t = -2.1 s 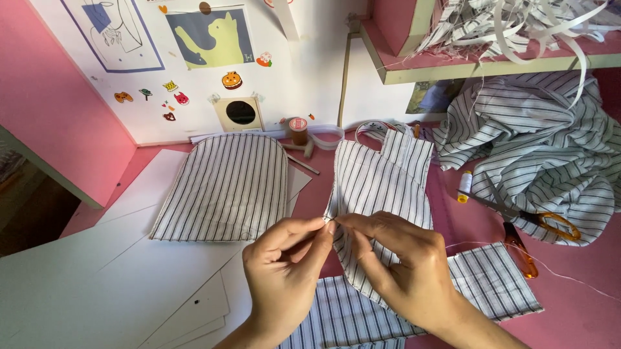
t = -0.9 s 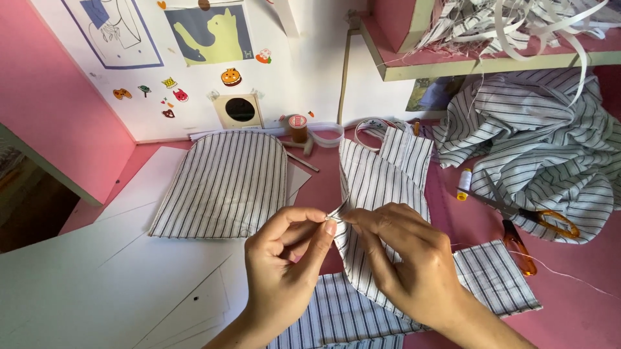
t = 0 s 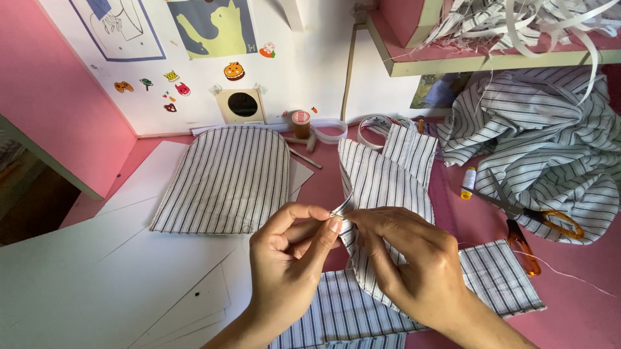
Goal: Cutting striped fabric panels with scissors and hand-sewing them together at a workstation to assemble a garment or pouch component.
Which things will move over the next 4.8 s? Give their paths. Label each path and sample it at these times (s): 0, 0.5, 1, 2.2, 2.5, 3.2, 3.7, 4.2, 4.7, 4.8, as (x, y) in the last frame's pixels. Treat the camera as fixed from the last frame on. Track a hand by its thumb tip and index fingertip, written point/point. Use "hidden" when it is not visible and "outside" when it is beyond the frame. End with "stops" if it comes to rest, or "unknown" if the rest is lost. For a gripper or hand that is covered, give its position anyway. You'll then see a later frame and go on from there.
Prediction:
rounded striped fabric panel: (383, 215) (384, 217) (379, 217) (375, 227) (375, 233) (338, 220) (298, 215) (299, 215) (333, 143) (330, 148)
wide striped fabric strip: (408, 297) (408, 297) (408, 297) (408, 297) (408, 297) (408, 297) (408, 297) (414, 337) (436, 275) (452, 276)
sewing needle with pink thread: (342, 215) (342, 216) (343, 217) (348, 223) (347, 222) (363, 203) (359, 214) (364, 234) hidden hidden
left hand: (338, 225)/(332, 226) (337, 226)/(332, 226) (333, 229)/(331, 222) (341, 237)/(341, 231) (346, 238)/(344, 233) (280, 197)/(289, 184) (233, 170)/(218, 142) (235, 161)/(238, 148) (276, 178)/(277, 169) (283, 190)/(279, 180)
right hand: (366, 233)/(351, 217) (367, 232)/(352, 212) (371, 230)/(355, 215) (360, 230)/(342, 222) (357, 230)/(344, 223) (376, 209)/(364, 206) (374, 232)/(361, 213) (384, 246)/(370, 233) (441, 173)/(425, 177) (449, 176)/(430, 179)

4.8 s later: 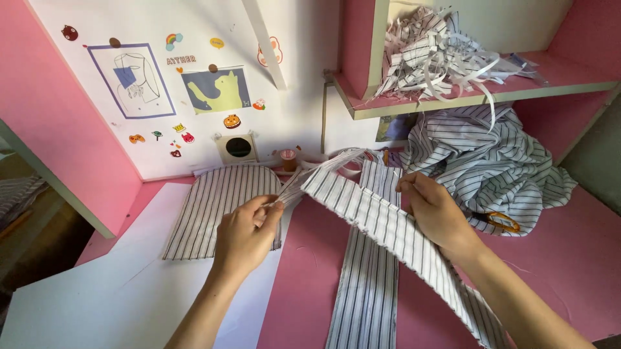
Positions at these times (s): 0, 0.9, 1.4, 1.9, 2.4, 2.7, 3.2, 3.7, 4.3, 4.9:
rounded striped fabric panel: (315, 173) (280, 212) (222, 222) (365, 277) (325, 198) (306, 196) (259, 202) (273, 182) (300, 207) (298, 209)
wide striped fabric strip: (408, 247) (391, 285) (391, 285) (391, 285) (391, 285) (391, 285) (376, 252) (349, 276) (343, 253) (343, 254)
sewing needle with pink thread: hidden hidden hidden hidden hidden hidden (348, 212) (362, 216) (379, 220) (374, 232)
left hand: (282, 207)/(277, 202) (232, 191)/(229, 190) (234, 189)/(228, 179) (324, 231)/(337, 232) (320, 253)/(314, 185) (280, 225)/(264, 242) (250, 235)/(228, 199) (246, 223)/(244, 185) (278, 230)/(276, 242) (280, 236)/(276, 245)
right hand: (407, 187)/(394, 191) (418, 240)/(412, 221) (402, 267)/(393, 243) (358, 189)/(362, 189) (371, 169)/(362, 167) (379, 172)/(373, 178) (353, 219)/(353, 220) (396, 206)/(396, 201) (381, 223)/(381, 230) (378, 236)/(378, 248)

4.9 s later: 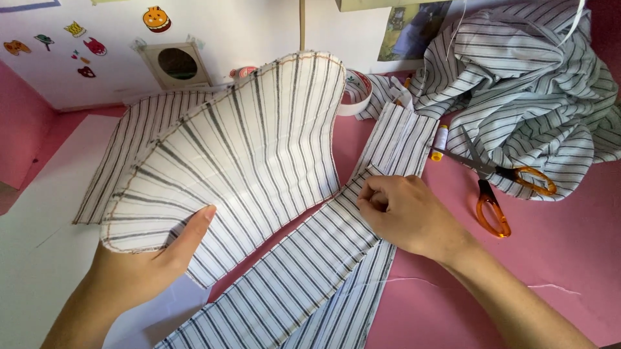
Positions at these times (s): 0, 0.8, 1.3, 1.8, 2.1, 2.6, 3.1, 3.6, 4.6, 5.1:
rounded striped fabric panel: (238, 170) (246, 175) (247, 173) (254, 184) (253, 185) (249, 183) (243, 169) (217, 188) stops
wide striped fabric strip: (286, 276) (281, 279) (282, 282) (278, 282) (274, 282) (268, 283) (262, 283) (263, 297) (295, 274) (290, 272)
sewing needle with pink thread: (359, 198) (356, 195) (354, 193) (352, 191) (350, 189) (348, 189) (351, 195) (353, 197) (351, 192) (350, 193)
left hand: (210, 212)/(205, 223) (216, 217)/(210, 238) (219, 219)/(208, 245) (193, 225)/(178, 231) (191, 229)/(198, 216) (218, 231)/(200, 261) (208, 220)/(196, 227) (211, 193)/(139, 124) (338, 199)/(334, 198) (337, 198)/(333, 199)
right hand: (363, 204)/(362, 220) (361, 207)/(362, 219) (359, 205)/(360, 219) (358, 205)/(357, 217) (356, 204)/(351, 210) (355, 203)/(349, 212) (356, 203)/(357, 213) stops

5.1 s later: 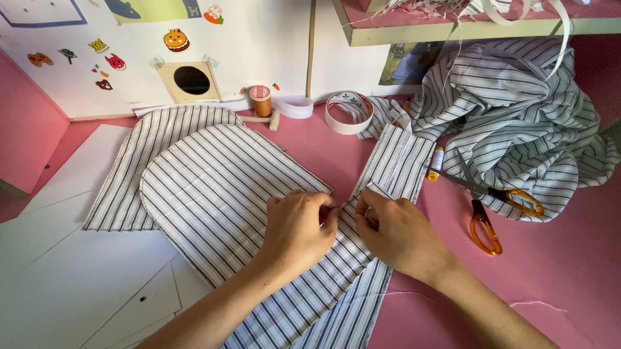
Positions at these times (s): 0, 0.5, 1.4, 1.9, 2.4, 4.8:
wide striped fabric strip: (303, 279) (301, 280) (304, 280) (320, 277) (330, 285) (338, 315)
sewing needle with pink thread: (351, 207) (350, 208) (347, 205) (352, 209) (374, 178) hidden
left hand: (339, 212)/(335, 213) (340, 212)/(335, 214) (336, 212)/(338, 209) (340, 217)/(348, 216) (361, 223)/(359, 224) (356, 244)/(364, 246)
right hand: (360, 215)/(361, 226) (361, 217)/(361, 225) (361, 216)/(358, 223) (362, 213)/(357, 223) (374, 186)/(369, 191) outside

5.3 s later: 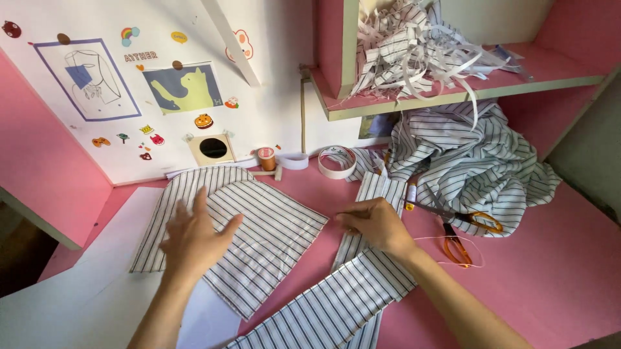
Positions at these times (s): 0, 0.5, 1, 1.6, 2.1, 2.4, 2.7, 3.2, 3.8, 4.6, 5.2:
rounded striped fabric panel: (257, 238) (257, 238) (250, 229) (168, 197) (169, 204) (169, 207) (171, 205) (176, 206) (178, 204) (203, 191) (286, 302)
sewing needle with pink thread: (333, 217) (323, 223) (318, 228) (315, 232) (317, 238) (316, 239) (316, 239) (316, 239) (316, 240) (315, 244) (311, 235)
left hand: (240, 218)/(203, 191) (250, 209)/(213, 179) (298, 229)/(324, 232) (297, 254)/(298, 229) (286, 265)/(295, 237) (291, 262)/(295, 235) (292, 263)/(295, 237) (289, 260)/(295, 235) (289, 272)/(299, 239) (302, 243)/(322, 244) (316, 262)/(321, 234)
right hand: (339, 218)/(333, 214) (324, 220)/(327, 222) (324, 223)/(322, 227) (322, 238)/(322, 241) (324, 245)/(324, 248) (322, 247)/(323, 248) (325, 247)/(324, 250) (324, 246)/(324, 250) (323, 245)/(323, 250) (322, 245)/(323, 249) (325, 241)/(317, 235)

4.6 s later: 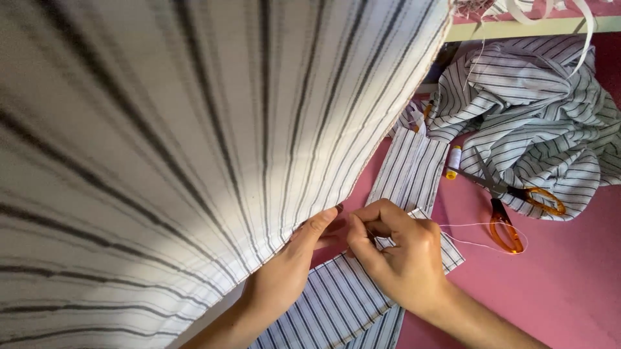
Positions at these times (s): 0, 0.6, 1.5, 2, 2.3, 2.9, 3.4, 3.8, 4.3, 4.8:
rounded striped fabric panel: (194, 136) (311, 312) (301, 317) (312, 323) (320, 330) (394, 331) (394, 331) (394, 331) (387, 331) (303, 307)
wide striped fabric strip: (336, 298) (336, 298) (336, 298) (336, 298) (401, 274) (305, 269) (282, 245) (283, 253) (267, 253) (329, 231)
sewing needle with pink thread: (344, 217) (338, 203) (541, 128) (499, 125) (406, 156) outside outside outside (428, 242) (454, 153)
left hand: (326, 213)/(347, 213) (345, 241)/(355, 206) (326, 250)/(350, 248) (320, 249)/(328, 247) (329, 253)/(340, 252) (306, 233)/(309, 237) (303, 212)/(307, 208) (319, 223)/(320, 205) (375, 267)/(358, 258) (326, 241)/(315, 208)
right hand: (354, 219)/(354, 225) (357, 213)/(345, 205) (542, 126)/(535, 128) (487, 133)/(480, 134) (407, 169)/(404, 170) outside outside outside (431, 249)/(432, 255) (458, 165)/(447, 176)

